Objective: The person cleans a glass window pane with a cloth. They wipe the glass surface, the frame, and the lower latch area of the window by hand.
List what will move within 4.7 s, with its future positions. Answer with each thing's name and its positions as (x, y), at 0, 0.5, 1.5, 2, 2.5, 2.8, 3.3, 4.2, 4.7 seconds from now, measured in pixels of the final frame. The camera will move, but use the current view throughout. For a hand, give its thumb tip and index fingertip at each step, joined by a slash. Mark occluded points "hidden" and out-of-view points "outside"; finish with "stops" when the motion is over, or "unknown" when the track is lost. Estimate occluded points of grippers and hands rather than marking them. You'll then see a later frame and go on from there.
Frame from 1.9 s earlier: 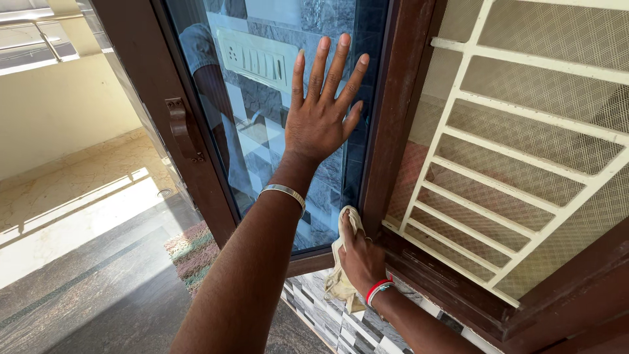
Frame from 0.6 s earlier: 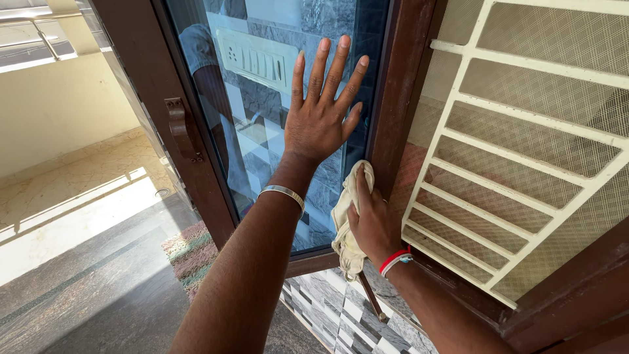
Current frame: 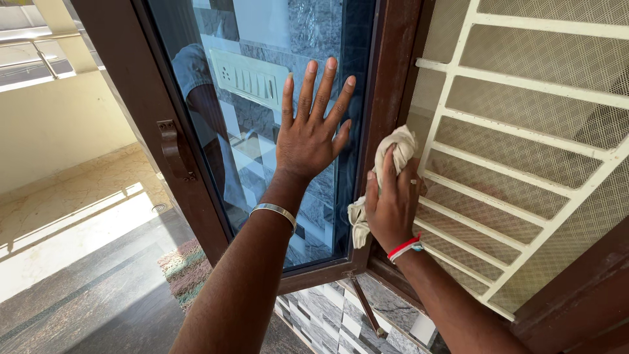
cream cleaning cloth: (385, 172) (376, 200) (370, 184) (390, 26) (378, 98) (377, 107) outside outside outside
brown-framed glass window shutter: (260, 120) (260, 120) (260, 120) (260, 120) (260, 120) (260, 120) (266, 64) (268, 50) (267, 42)
left hand: (350, 121)/(354, 79) (351, 119)/(354, 78) (350, 122)/(354, 78) (349, 123)/(352, 80) (347, 31)/outside (348, 25)/outside (345, 32)/outside (349, 29)/outside (346, 24)/outside
right hand: (371, 179)/(391, 149) (364, 220)/(360, 201) (363, 199)/(362, 178) (387, 13)/outside (373, 107)/(371, 77) (376, 99)/(371, 71) outside outside outside

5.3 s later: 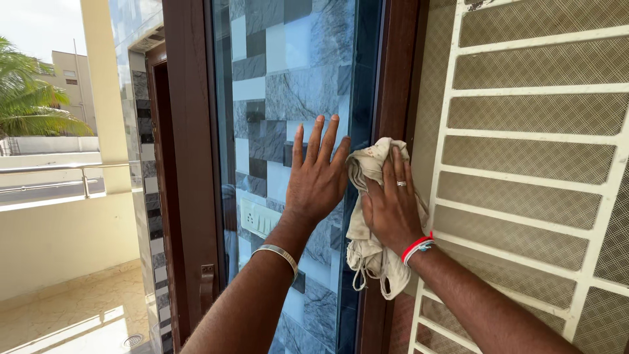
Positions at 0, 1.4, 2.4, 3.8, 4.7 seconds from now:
cream cleaning cloth: (375, 216) (382, 74) outside outside outside
brown-framed glass window shutter: (287, 192) (289, 105) (292, 70) (280, 51) (293, 62)
left hand: (344, 165)/(344, 141) (347, 43)/(344, 10) (359, 33)/outside (364, 22)/outside (361, 32)/outside
right hand: (368, 195)/(370, 172) (376, 35)/outside outside outside outside

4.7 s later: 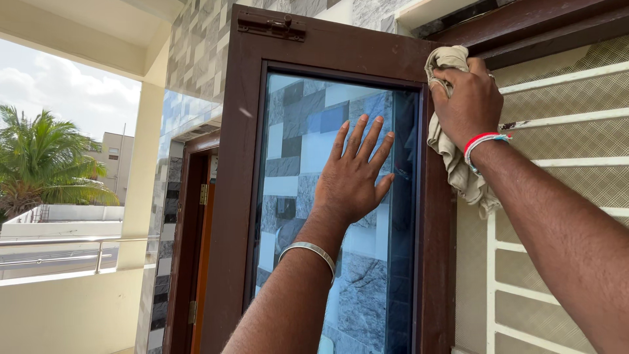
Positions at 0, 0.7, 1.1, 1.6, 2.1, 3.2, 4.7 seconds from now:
cream cleaning cloth: (454, 138) (485, 154) (466, 148) (469, 156) (467, 146) (446, 144) (400, 155)
right hand: (433, 86)/(437, 76) (476, 93)/(476, 85) (435, 89)/(441, 88) (430, 91)/(439, 92) (442, 82)/(452, 88) (440, 101)/(418, 86) (372, 95)/(353, 77)

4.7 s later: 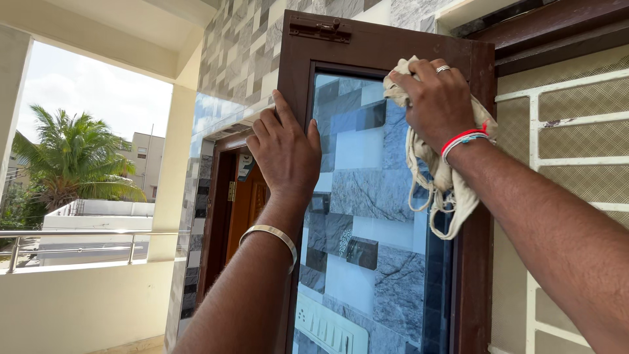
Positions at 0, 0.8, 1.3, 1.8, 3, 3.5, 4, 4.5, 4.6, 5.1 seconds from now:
cream cleaning cloth: (439, 152) (413, 164) (350, 158) (338, 160) (483, 247) outside (457, 287) (501, 136) (481, 105) (412, 82)
brown-framed glass window shutter: (378, 226) (376, 231) (371, 233) (362, 234) (359, 241) (352, 251) (361, 236) (367, 219) (367, 215) (372, 204)
left hand: (312, 125)/(270, 96) (316, 123)/(267, 108) (308, 124)/(268, 112) (302, 125)/(260, 113) (339, 123)/(312, 83) (425, 182)/(424, 145) (426, 177)/(423, 137) (352, 86)/(339, 37) (349, 89)/(337, 40) (357, 91)/(342, 47)
right hand: (413, 94)/(394, 76) (389, 81)/(399, 75) (335, 77)/(327, 71) (330, 74)/(318, 66) (479, 197)/(451, 173) (461, 338)/(436, 317) (464, 251)/(453, 202) (514, 76)/(514, 35) (500, 45)/(504, 7) (381, 19)/(372, 0)

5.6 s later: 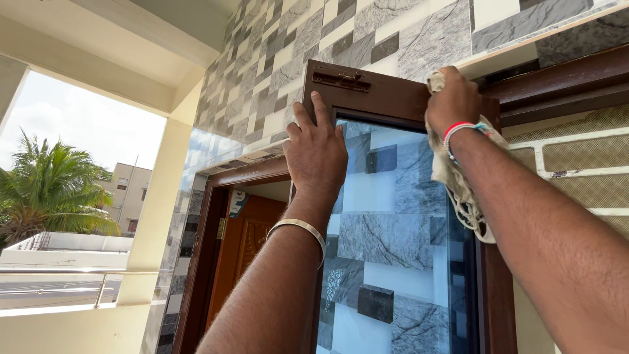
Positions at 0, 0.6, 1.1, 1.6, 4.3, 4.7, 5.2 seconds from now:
cream cleaning cloth: (455, 162) (396, 140) (364, 134) (346, 147) outside outside outside
brown-framed glass window shutter: (395, 254) (387, 252) (389, 256) (392, 258) outside outside outside
left hand: (341, 131)/(311, 96) (333, 132)/(307, 98) (324, 137)/(301, 103) (320, 139)/(302, 112) (378, 330)/(349, 294) outside outside
right hand: (442, 93)/(439, 74) (399, 67)/(382, 63) (373, 72)/(356, 67) (310, 79)/(311, 70) outside outside outside

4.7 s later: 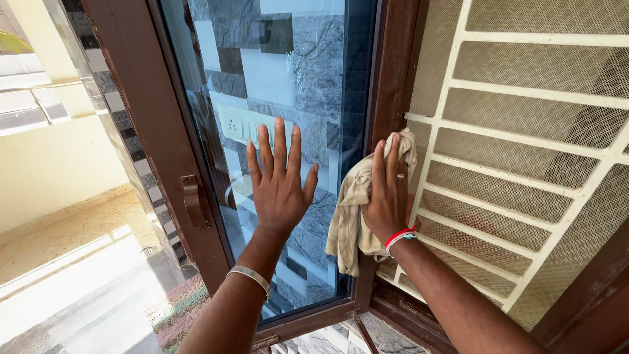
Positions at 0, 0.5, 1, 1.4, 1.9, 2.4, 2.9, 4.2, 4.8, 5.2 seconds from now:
cream cleaning cloth: (361, 205) (357, 244) (345, 306) (349, 312) (324, 348) (341, 334) (317, 333) outside (310, 341) (266, 340)
brown-framed glass window shutter: (275, 138) (272, 136) (273, 154) (271, 166) (278, 176) (278, 182) (276, 192) (281, 201) stops
left hand: (315, 163)/(294, 126) (314, 179)/(298, 146) (313, 189)/(299, 158) (313, 196)/(299, 165) (308, 204)/(298, 173) (301, 218)/(296, 189) (220, 259)/(177, 245) (240, 278)/(198, 261) stops
right hand: (365, 184)/(383, 145) (359, 230)/(379, 193) (353, 301)/(376, 272) (326, 305)/(350, 295) outside/(335, 342) (352, 321)/(357, 304) (324, 334)/(318, 314) (260, 344)/(253, 326) (295, 335)/(295, 318) outside/(238, 351)

